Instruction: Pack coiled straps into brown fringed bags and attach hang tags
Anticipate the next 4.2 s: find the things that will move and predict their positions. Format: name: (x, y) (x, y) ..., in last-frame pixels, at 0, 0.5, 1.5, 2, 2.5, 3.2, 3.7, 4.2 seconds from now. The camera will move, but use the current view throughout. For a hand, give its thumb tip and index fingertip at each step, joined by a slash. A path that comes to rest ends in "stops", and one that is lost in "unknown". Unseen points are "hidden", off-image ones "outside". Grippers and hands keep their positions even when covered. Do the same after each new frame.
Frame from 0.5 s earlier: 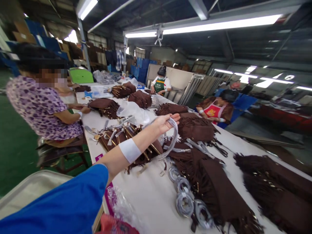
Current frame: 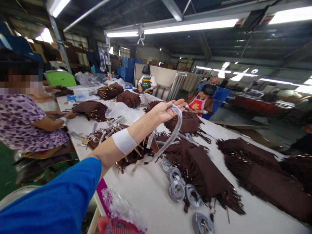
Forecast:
brown fringed bag: hidden (167, 178) (164, 200) (179, 195) outside (175, 211) (169, 209) (161, 215)
long plastic-wrapped strap: (178, 122) (225, 164) hidden hidden outside (204, 229) outside outside
brown paper hang tag: hidden (162, 175) (166, 194) (167, 201) (171, 232) (159, 199) (159, 202) hidden
left hand: (173, 103)/(178, 97) (222, 137)/(235, 136) (146, 217)/(154, 217) (166, 179)/(171, 181) (182, 200)/(180, 201) (170, 177)/(168, 178) (168, 186)/(171, 186) (162, 203)/(162, 201)

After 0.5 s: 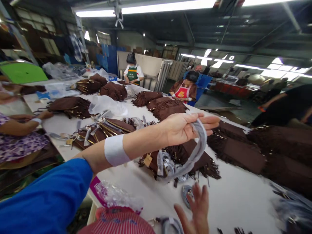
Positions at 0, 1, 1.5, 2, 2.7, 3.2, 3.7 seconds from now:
brown fringed bag: (152, 162) (155, 183) (167, 176) (176, 217) (164, 189) (159, 189) (153, 195)
long plastic-wrapped strap: (202, 142) hidden hidden (251, 193) (189, 198) (198, 222) (198, 222)
brown paper hang tag: (148, 161) (154, 177) (156, 183) (161, 208) (150, 183) (150, 185) hidden
left hand: (198, 117)/(209, 115) (140, 200)/(147, 199) (155, 165)/(159, 165) (169, 180)/(168, 180) (158, 162)/(156, 163) (157, 170)/(160, 170) (153, 186)/(153, 184)

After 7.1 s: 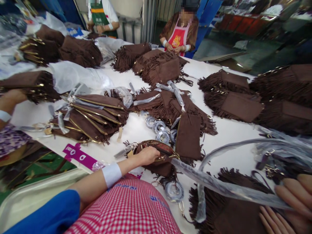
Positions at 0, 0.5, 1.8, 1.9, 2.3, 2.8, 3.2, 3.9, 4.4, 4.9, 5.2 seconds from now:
brown fringed bag: (159, 160) (157, 162) (156, 162) (156, 162) (153, 157) (150, 156) (153, 156) (154, 158) (156, 161) stops
long plastic-wrapped strap: hidden hidden (237, 180) (231, 179) (215, 173) stops
brown paper hang tag: (130, 155) (129, 157) (125, 160) stops
left hand: (157, 157)/(159, 160) (151, 161)/(157, 159) (151, 158)/(153, 160) (151, 158)/(153, 161) (153, 167)/(155, 169) (148, 165)/(153, 162) (147, 158)/(152, 155) (149, 159)/(150, 161) (152, 162)/(150, 162) (152, 163)/(150, 163) (154, 159)/(154, 158)

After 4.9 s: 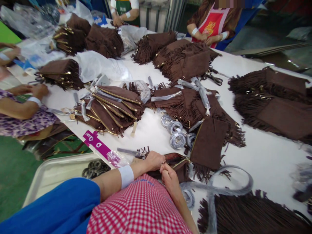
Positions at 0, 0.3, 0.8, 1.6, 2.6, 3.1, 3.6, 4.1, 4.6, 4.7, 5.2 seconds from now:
brown fringed bag: (170, 164) (170, 162) (168, 163) (167, 162) (166, 161) (166, 160) (163, 158) (164, 161) (166, 162) (166, 161) (162, 165)
long plastic-wrapped strap: (241, 192) (241, 192) (241, 192) (241, 192) (241, 192) (241, 192) (241, 192) (241, 192) (241, 192) (241, 192) (235, 196)
left hand: (163, 162)/(161, 162) (167, 160)/(166, 158) (166, 167)/(167, 170) (167, 163)/(167, 163) (170, 159)/(171, 164) (167, 163)/(167, 169) (164, 164)/(165, 167) (164, 162)/(164, 162) (162, 162)/(163, 165) (162, 163)/(163, 166) (152, 152)/(154, 154)
right hand: (162, 171)/(162, 173) (166, 173)/(163, 170) (171, 169)/(171, 170) (168, 167)/(167, 168) (174, 159)/(173, 162) (173, 158)/(172, 163) (169, 161)/(171, 159) (167, 163)/(168, 160) (162, 167)/(163, 173) (163, 166)/(163, 173) (178, 166)/(174, 173)

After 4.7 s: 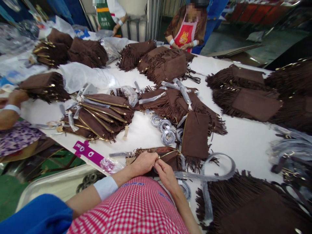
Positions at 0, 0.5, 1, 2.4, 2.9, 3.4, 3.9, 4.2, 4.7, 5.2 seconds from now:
brown fringed bag: (158, 158) (155, 162) (155, 162) (159, 163) (158, 158) (154, 157) (160, 157) (155, 156) (152, 157) (160, 154)
long plastic-wrapped strap: (223, 177) (220, 177) (211, 177) (253, 213) hidden hidden hidden hidden hidden hidden
clear packet of tag fasteners: (110, 165) (110, 165) (110, 165) (110, 165) (110, 165) (110, 165) (110, 165) (117, 163) (124, 164) (130, 177)
left hand: (156, 161)/(156, 163) (145, 152)/(147, 154) (149, 157)/(155, 153) (146, 160)/(147, 162) (148, 158)/(148, 160) (135, 146)/(142, 142) (119, 172)/(124, 167) (114, 162)/(115, 162) (112, 159)/(113, 160) (130, 179)/(131, 175)
right hand: (156, 163)/(157, 170) (169, 160)/(166, 168) (163, 167)/(160, 167) unknown

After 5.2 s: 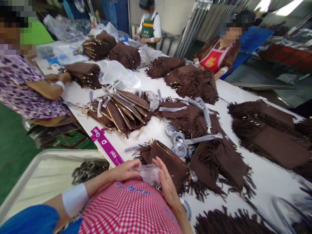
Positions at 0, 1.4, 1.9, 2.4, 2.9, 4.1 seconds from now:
clear packet of tag fasteners: (148, 173) (125, 150) stops
coiled plastic-wrapped strap: (180, 150) (180, 150) (180, 150) (183, 149) (190, 161) (177, 173)
thin plastic tag fastener: hidden (182, 176) (175, 173) (191, 169) (200, 172) (193, 180)
left hand: (142, 176)/(141, 172) (170, 170)/(167, 174) (174, 169)/(169, 171) (180, 147)/(178, 143) (182, 159)/(188, 162) (179, 173)/(180, 178)
right hand: (159, 170)/(157, 158) (219, 188)/(214, 179) (180, 174)/(174, 174) (196, 170)/(190, 173) (204, 177)/(199, 179) (198, 186)/(192, 188)

